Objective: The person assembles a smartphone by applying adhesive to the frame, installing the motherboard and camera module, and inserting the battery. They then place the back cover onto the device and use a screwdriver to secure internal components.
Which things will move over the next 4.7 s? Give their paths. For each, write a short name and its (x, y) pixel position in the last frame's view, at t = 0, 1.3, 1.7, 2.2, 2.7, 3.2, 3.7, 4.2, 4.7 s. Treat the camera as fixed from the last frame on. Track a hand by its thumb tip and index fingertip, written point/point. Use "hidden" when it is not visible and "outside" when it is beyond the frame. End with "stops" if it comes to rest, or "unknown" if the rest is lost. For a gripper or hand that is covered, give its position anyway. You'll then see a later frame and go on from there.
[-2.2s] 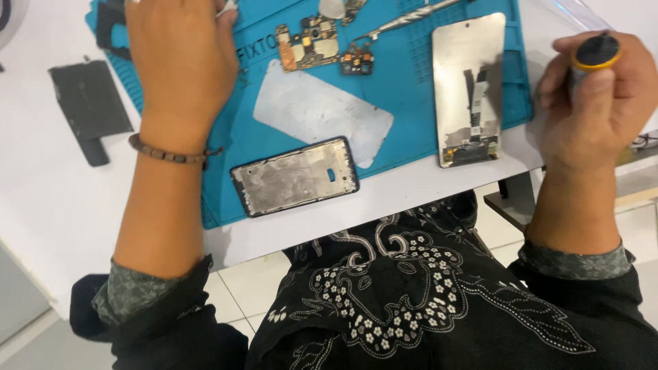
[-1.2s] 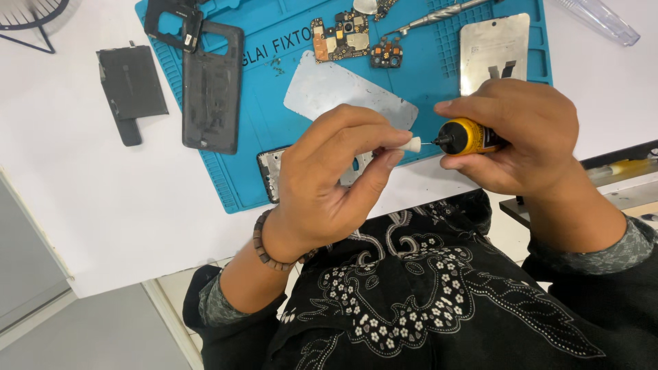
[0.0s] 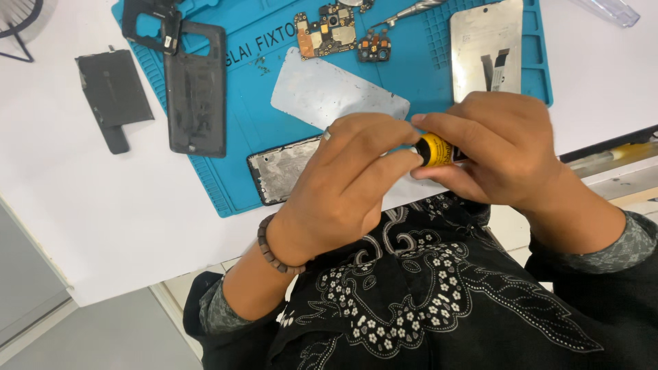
yellow and black glue tube: (440, 151) (634, 67) (623, 60) hidden hidden hidden hidden hidden hidden
small white glue cap: (412, 151) (611, 28) (602, 23) hidden hidden hidden hidden hidden hidden
blue-edged phone frame: (285, 171) (315, 165) (301, 171) (319, 157) (341, 133) (234, 57) (244, 53) (247, 50) (276, 59)
phone display panel: (486, 53) (486, 53) (486, 53) (473, 80) (532, 50) outside outside outside (274, 12)
left hand: (406, 165)/(412, 152) (288, 200)/(252, 155) (288, 214)/(229, 170) (328, 200)/(247, 115) (362, 172)/(309, 78) (185, 71)/outside (200, 80)/outside (236, 83)/outside (287, 85)/(207, 3)
right hand: (416, 174)/(423, 119) (591, 76)/(649, 29) (460, 106)/(546, 5) (497, 96)/(548, 7) (594, 12)/(519, 8) outside (432, 23)/outside (388, 94)/(365, 3) (390, 99)/(365, 12)

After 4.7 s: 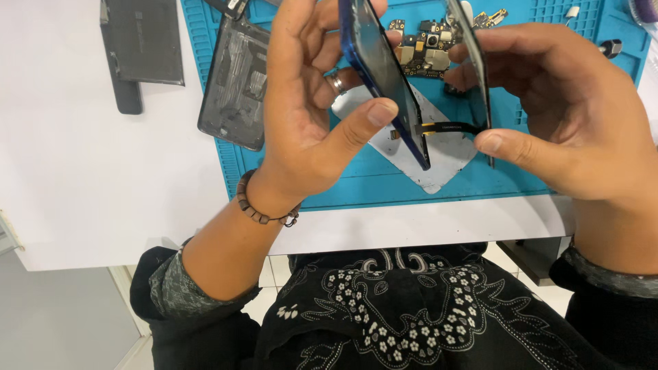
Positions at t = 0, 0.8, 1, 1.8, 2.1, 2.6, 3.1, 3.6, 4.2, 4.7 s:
blue-edged phone frame: (382, 77) (414, 99) (415, 101) (405, 100) (404, 100) (400, 101) (410, 100) (407, 97) (418, 91) (425, 92)
phone display panel: (475, 70) (470, 103) (471, 99) (461, 93) (455, 95) (441, 98) (437, 100) (438, 98) (433, 89) (440, 90)
left hand: (383, 108)/outside (419, 135)/(375, 24) (420, 139)/(378, 22) (407, 141)/(370, 24) (410, 148)/(374, 28) (414, 155)/(379, 27) (422, 158)/(393, 27) (422, 160)/(395, 25) (385, 122)/(374, 74) (381, 113)/(377, 72)
right hand: (482, 142)/(482, 40) (457, 166)/(466, 53) (451, 174)/(464, 50) (441, 177)/(457, 52) (440, 183)/(454, 59) (431, 186)/(445, 68) (428, 188)/(438, 79) (419, 188)/(432, 86) (402, 147)/(425, 87) (418, 128)/(424, 87)

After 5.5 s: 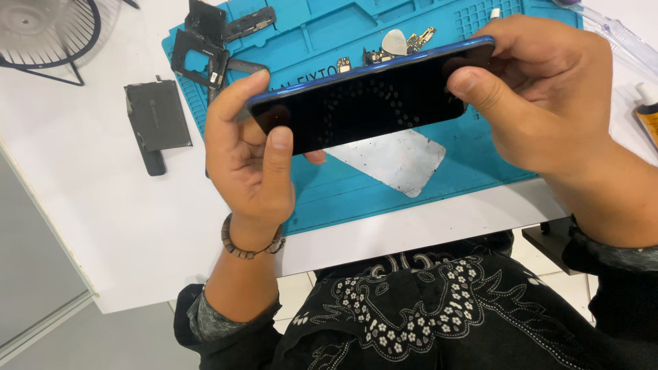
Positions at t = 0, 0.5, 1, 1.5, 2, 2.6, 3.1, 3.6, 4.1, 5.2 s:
blue-edged phone frame: (370, 95) (375, 96) (379, 73) (377, 75) (370, 76) (378, 89) (378, 89) (361, 100) (341, 111) (349, 113)
phone display panel: (370, 101) (376, 101) (380, 76) (377, 76) (370, 78) (379, 95) (379, 98) (362, 106) (341, 115) (350, 117)
left hand: (278, 130)/(268, 87) (286, 123)/(286, 105) (318, 121)/(287, 70) (321, 121)/(283, 54) (286, 110)/(279, 72) (295, 116)/(299, 95) (292, 115)/(299, 111) (282, 110)/(256, 56) (302, 119)/(277, 95) (303, 119)/(280, 95)
right hand: (455, 70)/(452, 66) (454, 66)/(450, 56) (462, 55)/(449, 47) (444, 77)/(441, 25) (436, 75)/(435, 6) (456, 56)/(442, 38) (459, 56)/(450, 49) (429, 98)/(438, 90) (420, 108)/(404, 117) (418, 130)/(436, 127)

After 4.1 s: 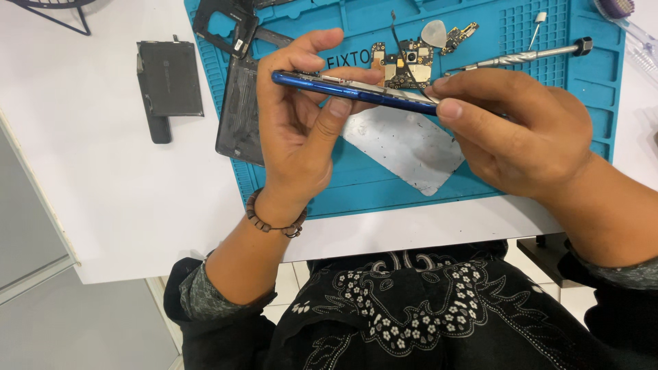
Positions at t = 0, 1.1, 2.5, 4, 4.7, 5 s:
blue-edged phone frame: (380, 97) (386, 101) (393, 100) (353, 105) (337, 92) (339, 94)
phone display panel: (380, 101) (386, 105) (394, 104) hidden hidden hidden
left hand: (342, 100)/(318, 72) (343, 101)/(322, 72) (348, 103)/(329, 71) (338, 137)/(349, 50) (288, 69)/(344, 43) (331, 100)/(325, 37)
right hand: (459, 103)/(445, 110) (448, 126)/(473, 125) (469, 120)/(441, 121) (458, 210)/(470, 115) (419, 82)/(434, 28) (418, 79)/(430, 32)

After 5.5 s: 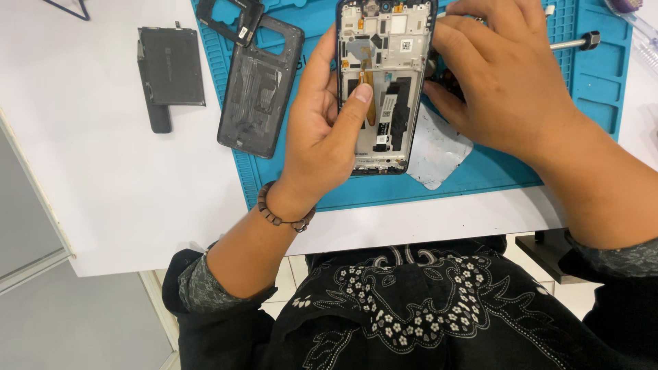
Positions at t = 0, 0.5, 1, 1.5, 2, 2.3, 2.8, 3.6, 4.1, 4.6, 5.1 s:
blue-edged phone frame: (382, 87) (381, 88) (391, 80) (372, 76) (389, 84) (405, 94) (412, 97) (418, 103) (423, 101) (424, 106) (421, 109)
phone motherboard: (432, 64) (436, 70) (495, 24) (493, 24) (486, 30) (454, 54) (446, 59) (436, 69) (438, 72) (438, 79) (437, 79)
left hand: (363, 88)/(338, 25) (364, 95)/(343, 36) (354, 91)/(343, 32) (347, 82)/(336, 33) (390, 103)/(363, 49) (405, 116)/(377, 54) (388, 108)/(379, 52) (394, 115)/(378, 48) (401, 124)/(389, 60) (404, 130)/(391, 68) (406, 132)/(386, 72)
right hand: (426, 74)/(436, 38) (440, 71)/(443, 23) (517, 27)/outside (518, 31)/outside (516, 46)/(531, 11) (481, 70)/(492, 45) (479, 72)/(489, 51) (467, 81)/(484, 56) (455, 74)/(492, 63) (451, 75)/(486, 67) (443, 80)/(505, 49)

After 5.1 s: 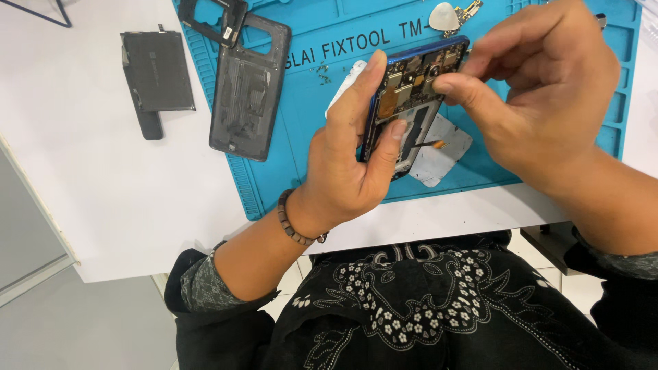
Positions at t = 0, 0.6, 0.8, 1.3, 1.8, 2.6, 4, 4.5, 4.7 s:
blue-edged phone frame: (411, 107) (402, 122) (402, 123) (420, 133) (400, 123) (404, 118) (388, 91) (393, 93) (393, 93)
phone motherboard: (419, 80) (406, 88) (406, 89) (422, 106) (404, 84) (408, 80) (347, 81) (355, 82) (356, 81)
left hand: (397, 131)/(372, 70) (379, 112)/(368, 53) (380, 115)/(370, 55) (401, 132)/(403, 79) (381, 111)/(369, 56) (401, 136)/(367, 46) (355, 96)/(339, 88) (365, 96)/(348, 41) (366, 96)/(349, 42)
right hand: (434, 75)/(497, 41) (436, 94)/(458, 63) (435, 96)/(459, 66) (450, 82)/(466, 74) (438, 99)/(438, 52) (433, 94)/(443, 47) (399, 116)/(414, 82) (403, 103)/(420, 80) (409, 100)/(418, 84)

